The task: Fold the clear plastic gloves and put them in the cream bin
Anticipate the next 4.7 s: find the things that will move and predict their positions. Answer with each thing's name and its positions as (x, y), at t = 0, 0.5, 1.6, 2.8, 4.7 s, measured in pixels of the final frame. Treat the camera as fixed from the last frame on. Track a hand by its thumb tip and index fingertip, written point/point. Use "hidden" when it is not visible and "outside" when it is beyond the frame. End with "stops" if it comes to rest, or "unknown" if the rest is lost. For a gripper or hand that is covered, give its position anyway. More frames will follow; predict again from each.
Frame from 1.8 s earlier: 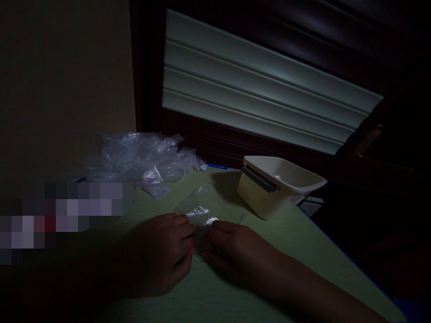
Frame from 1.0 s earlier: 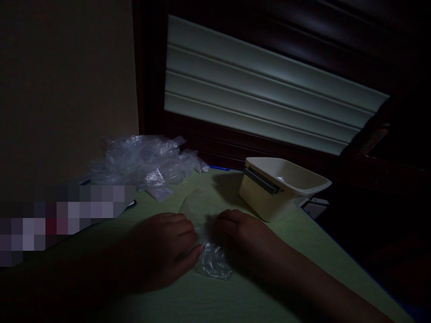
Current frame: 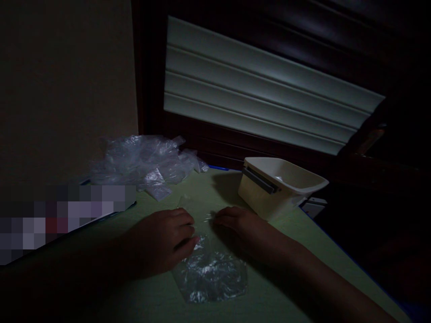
clear plastic glove: (209, 252) (211, 262) stops
left hand: (196, 236)/(196, 242) (196, 240)/(194, 244) (181, 213)/(183, 213) (180, 215)/(184, 217) (173, 223)/(181, 233)
right hand: (224, 228)/(208, 226) (231, 211)/(226, 214) (233, 209)/(228, 209) (234, 221)/(230, 221) (249, 229)/(236, 239)

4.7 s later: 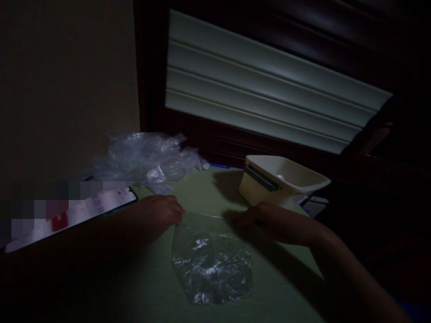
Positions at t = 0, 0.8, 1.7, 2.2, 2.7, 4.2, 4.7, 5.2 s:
clear plastic glove: (211, 257) (213, 253) (212, 247) (214, 246) (217, 247) (209, 249) (215, 246) (219, 249)
left hand: (174, 219)/(181, 229) (187, 220)/(192, 205) (185, 223)/(190, 211) (185, 222)/(186, 223) (185, 223)/(188, 229) unknown
right hand: (249, 226)/(235, 236) (236, 217)/(233, 220) (231, 227)/(233, 226) (236, 222)/(235, 223) (245, 219)/(235, 221) (197, 302)/(192, 231) (252, 265)/(234, 244) (236, 226)/(237, 227)

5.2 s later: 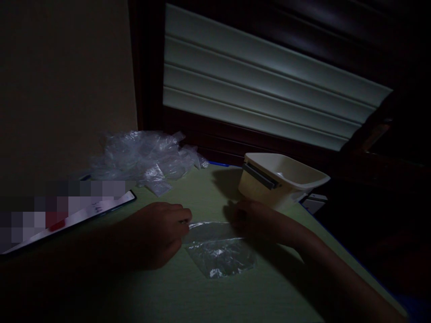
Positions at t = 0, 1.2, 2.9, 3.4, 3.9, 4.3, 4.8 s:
clear plastic glove: (219, 248) (210, 232) (194, 236) (207, 237) (207, 226) (202, 232) (207, 233)
left hand: (178, 232)/(180, 240) (186, 231)/(187, 224) unknown
right hand: (236, 224)/(236, 225) (230, 227)/(227, 223) (195, 296)/(196, 222) (230, 277)/(221, 227) (223, 249)/(210, 242) (222, 236)/(205, 234) (218, 242)/(210, 246)

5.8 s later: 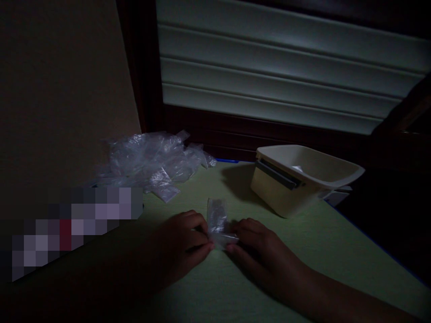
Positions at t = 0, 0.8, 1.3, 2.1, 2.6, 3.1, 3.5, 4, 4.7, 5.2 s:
clear plastic glove: (219, 227) (220, 227) (222, 228) (223, 225) (221, 225) (222, 228) (222, 235) (213, 245) (214, 250) (217, 262)
left hand: (211, 241)/(208, 253) (206, 235)/(202, 240) (215, 239)/(217, 249) (210, 243)/(219, 239) (210, 237)/(219, 234) (208, 238)/(218, 232) (210, 234)/(213, 236) (207, 234)/(217, 224) (209, 249)/(198, 244) (215, 256)/(210, 256)
right hand: (228, 247)/(225, 255) (231, 242)/(231, 230) (232, 243)/(224, 244) (232, 249)/(217, 244) (231, 259)/(219, 242) (231, 242)/(226, 247) (227, 243)/(222, 240) (228, 253)/(222, 251) (227, 250)/(222, 257) (224, 253)/(212, 241)

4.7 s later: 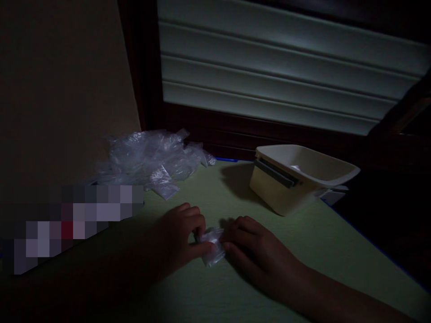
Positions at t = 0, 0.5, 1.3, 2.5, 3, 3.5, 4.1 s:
clear plastic glove: (213, 247) (215, 258) (223, 243) (283, 177) hidden hidden (297, 167)
left hand: (208, 246)/(198, 240) (214, 252)/(210, 251) (215, 238)/(207, 252) (211, 248)/(221, 255) (208, 249)/(224, 252) (209, 251)/(221, 256) (176, 205)/(182, 207)
right hand: (226, 246)/(221, 253) (223, 248)/(211, 237) (232, 229)/(235, 243) (300, 174)/(295, 174) unknown

